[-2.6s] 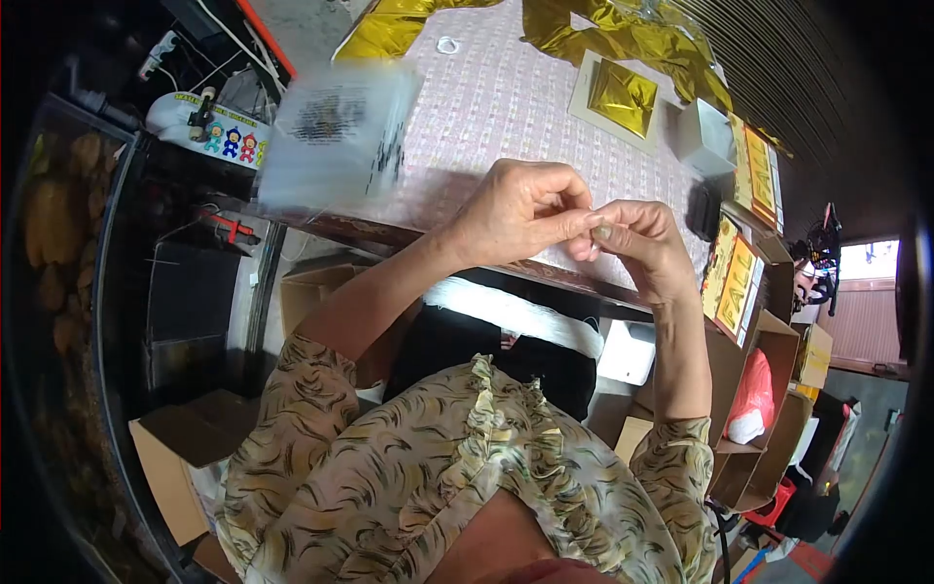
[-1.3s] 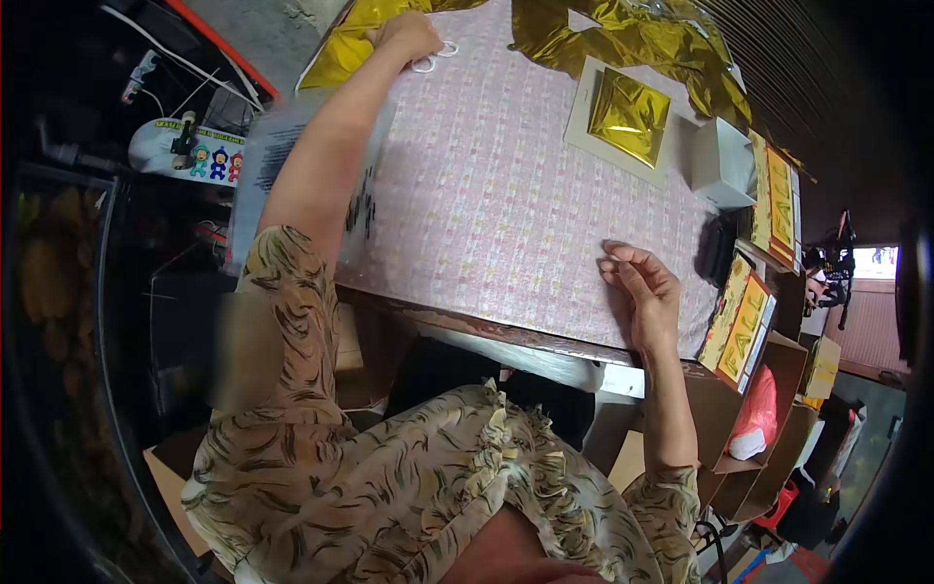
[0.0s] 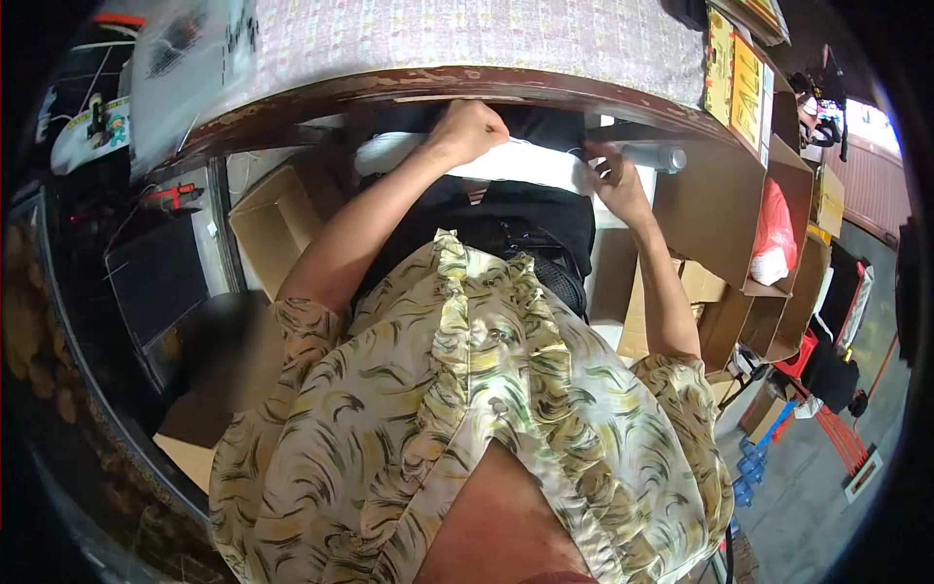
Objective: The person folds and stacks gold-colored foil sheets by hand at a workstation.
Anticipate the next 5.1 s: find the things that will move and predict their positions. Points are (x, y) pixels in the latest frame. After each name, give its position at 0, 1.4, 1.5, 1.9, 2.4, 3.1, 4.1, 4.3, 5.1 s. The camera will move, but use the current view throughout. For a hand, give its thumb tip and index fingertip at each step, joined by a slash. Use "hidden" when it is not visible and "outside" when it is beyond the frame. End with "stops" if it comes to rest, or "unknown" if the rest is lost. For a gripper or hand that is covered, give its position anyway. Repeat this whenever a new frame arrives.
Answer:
white string coil: (514, 142) (587, 86) (573, 83) (565, 75) (593, 46) outside outside (546, 10) outside
left hand: (502, 139)/(501, 135) (565, 80)/(559, 92) (554, 66)/(546, 75) (572, 56)/(559, 63) (583, 46)/(585, 60) (589, 19)/(579, 60) outside outside outside
right hand: (586, 168)/(587, 143) (629, 89)/(623, 94) (615, 88)/(604, 87) (584, 74)/(567, 75) (659, 28)/(618, 23) (686, 8)/outside (679, 59)/outside (610, 51)/outside (626, 3)/outside

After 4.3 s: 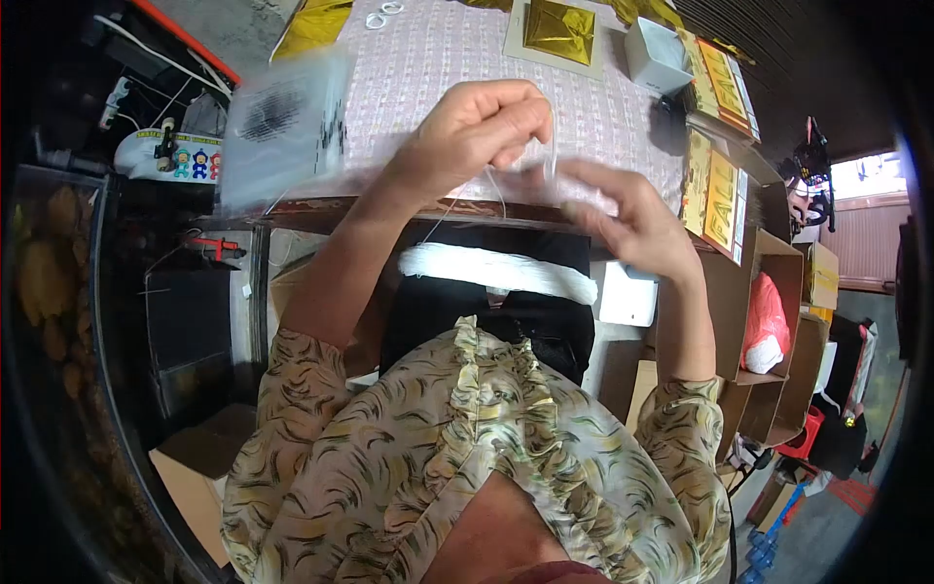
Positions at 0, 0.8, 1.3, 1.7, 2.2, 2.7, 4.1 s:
white string coil: (550, 164) (576, 87) (563, 111) (525, 141) (548, 121) (555, 146) (383, 14)
left hand: (546, 120)/(549, 150) (545, 119)/(549, 147) (514, 100)/(532, 125) (517, 129)/(511, 157) (524, 184)/(520, 195) (536, 167)/(532, 142) outside
right hand: (580, 200)/(563, 147) (584, 174)/(570, 104) (571, 175)/(541, 116) (533, 161)/(528, 140) (549, 133)/(534, 141) (551, 158)/(536, 159) (589, 150)/(580, 144)

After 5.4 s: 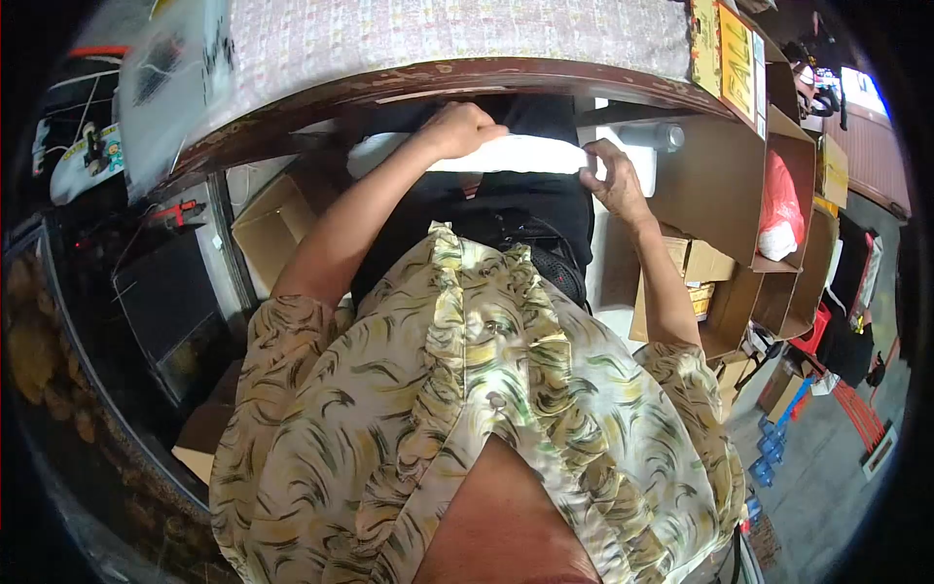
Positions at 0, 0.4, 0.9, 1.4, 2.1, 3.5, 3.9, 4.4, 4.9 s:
white string coil: hidden (517, 128) (511, 124) (513, 105) (557, 13) (626, 36) (591, 60) (567, 80) outside
left hand: (493, 130)/(491, 126) (506, 124)/(508, 118) (503, 122)/(503, 117) (480, 42)/(543, 125) (544, 18)/(534, 23) (524, 10)/(514, 50) outside/(520, 35) outside/(477, 16) outside/(494, 26)
right hand: (585, 172)/(591, 148) (575, 144)/(574, 120) (519, 128)/(520, 121) (561, 107)/(561, 96) (554, 46)/(547, 32) (643, 82)/(579, 36) (654, 131)/(569, 92) (595, 129)/(517, 64) (584, 16)/outside

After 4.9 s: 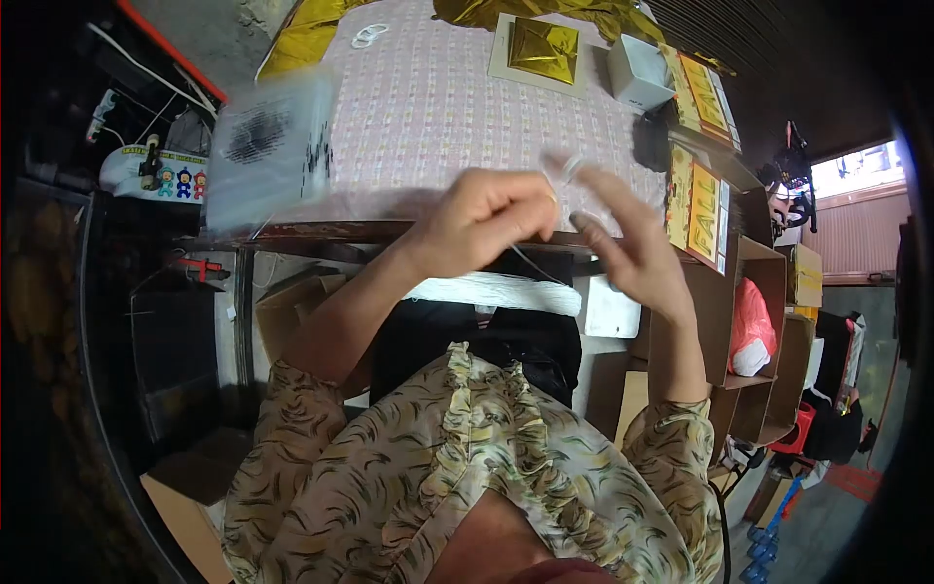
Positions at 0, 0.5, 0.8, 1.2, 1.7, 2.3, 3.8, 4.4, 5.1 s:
white string coil: (571, 168) (598, 158) (561, 126) (547, 157) (535, 142) (529, 178) (458, 79) (400, 22) (400, 22)
left hand: (544, 207)/(540, 229) (536, 187)/(536, 212) (525, 164)/(534, 191) (526, 161)/(541, 175) (525, 155)/(536, 172) (530, 180)/(530, 173) (447, 68)/(445, 67) (379, 13)/(376, 8) (496, 268)/(491, 265)
right hand: (584, 229)/(558, 188) (585, 231)/(560, 184) (576, 201)/(546, 140) (563, 202)/(531, 162) (532, 176)/(522, 143) (532, 190)/(516, 191) (578, 109)/(551, 104) (620, 219)/(611, 214) (573, 314)/(578, 297)

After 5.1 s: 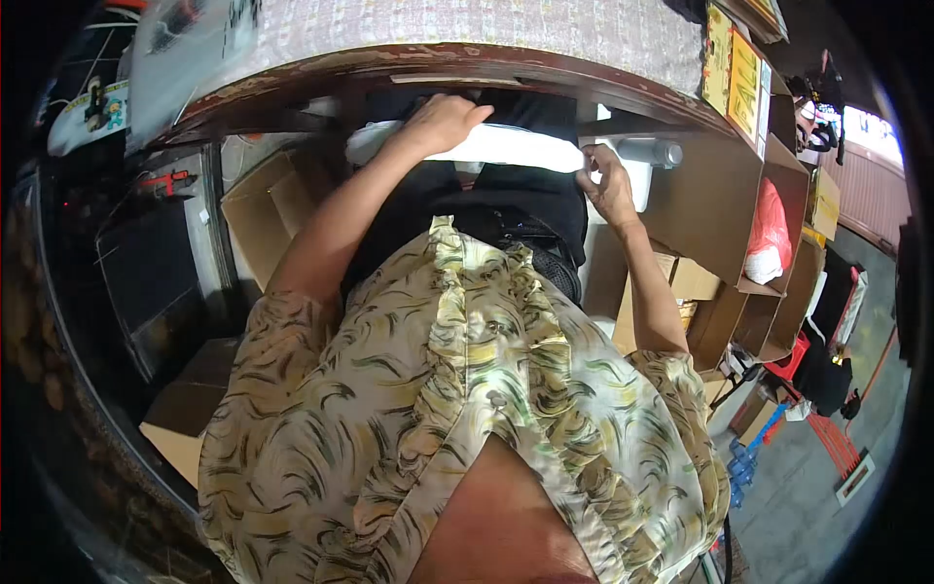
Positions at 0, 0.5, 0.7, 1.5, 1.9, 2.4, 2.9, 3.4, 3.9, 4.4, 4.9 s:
white string coil: hidden (522, 127) (522, 127) (562, 41) (552, 13) (559, 10) outside outside outside hidden outside
left hand: (484, 111)/(478, 109) (512, 120)/(510, 121) (513, 120)/(511, 120) outside/(577, 66) (525, 7)/(519, 15) (547, 4)/(536, 12) (564, 27)/(569, 57) outside/(565, 36) outside outside outside
right hand: (582, 173)/(588, 153) (577, 151)/(575, 126) (541, 128)/(537, 119) (603, 35)/(592, 28) (595, 10)/(581, 2) (570, 19)/(558, 29) outside (657, 9)/(612, 4) (686, 6)/outside outside (686, 9)/outside

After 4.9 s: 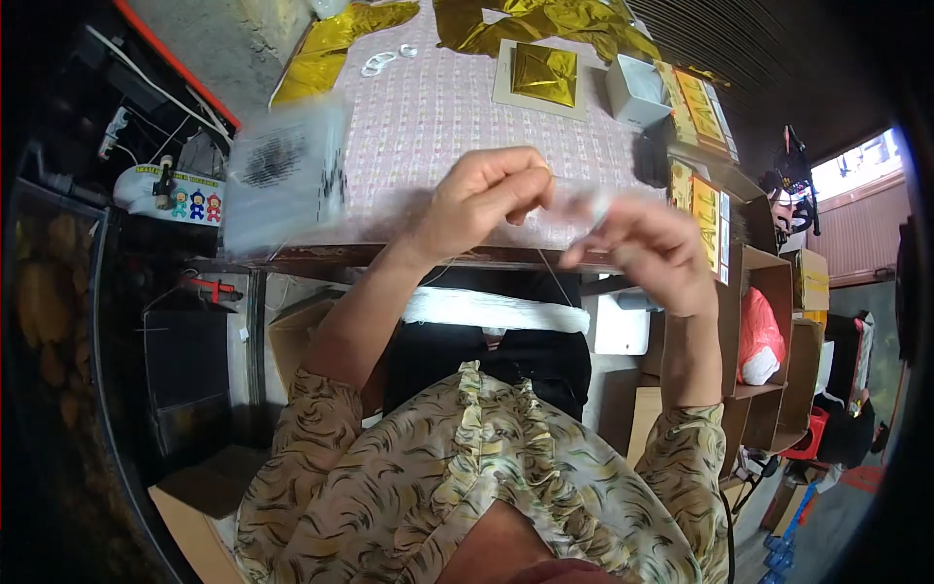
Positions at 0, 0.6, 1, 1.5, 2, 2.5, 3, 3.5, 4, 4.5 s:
white string coil: (597, 207) (574, 219) (535, 134) (526, 154) (517, 169) (524, 193) (529, 206) (504, 213) (405, 72) (401, 65)
left hand: (545, 183)/(545, 210) (522, 160)/(532, 189) (513, 159)/(529, 184) (507, 168)/(518, 189) (508, 183)/(506, 196) (522, 179)/(529, 176) (519, 201)/(510, 196) (490, 211)/(488, 198) (399, 67)/(396, 69) (403, 68)/(404, 52)
right hand: (610, 246)/(576, 202) (582, 246)/(548, 207) (566, 210)/(526, 169) (541, 202)/(517, 168) (517, 197)/(519, 171) (519, 201)/(512, 202) (521, 213)/(515, 212) (508, 210)/(500, 206) (581, 145)/(569, 136) (617, 203)/(607, 198)

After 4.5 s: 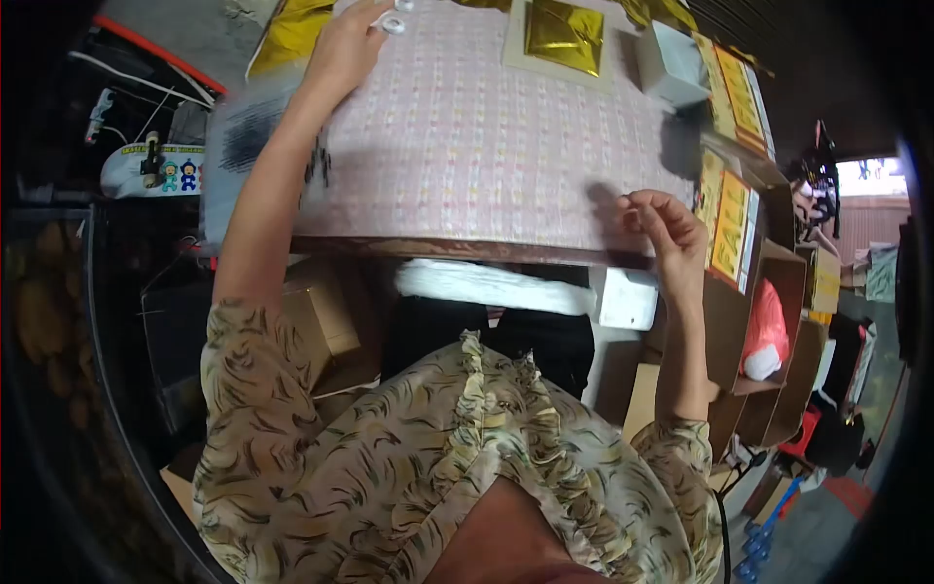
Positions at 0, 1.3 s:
gold foil stack on cardboard backing: (563, 36) (543, 67)
left hand: (392, 29)/(393, 9) (489, 101)/(475, 90)
right hand: (643, 207)/(631, 197) (588, 82)/(603, 96)

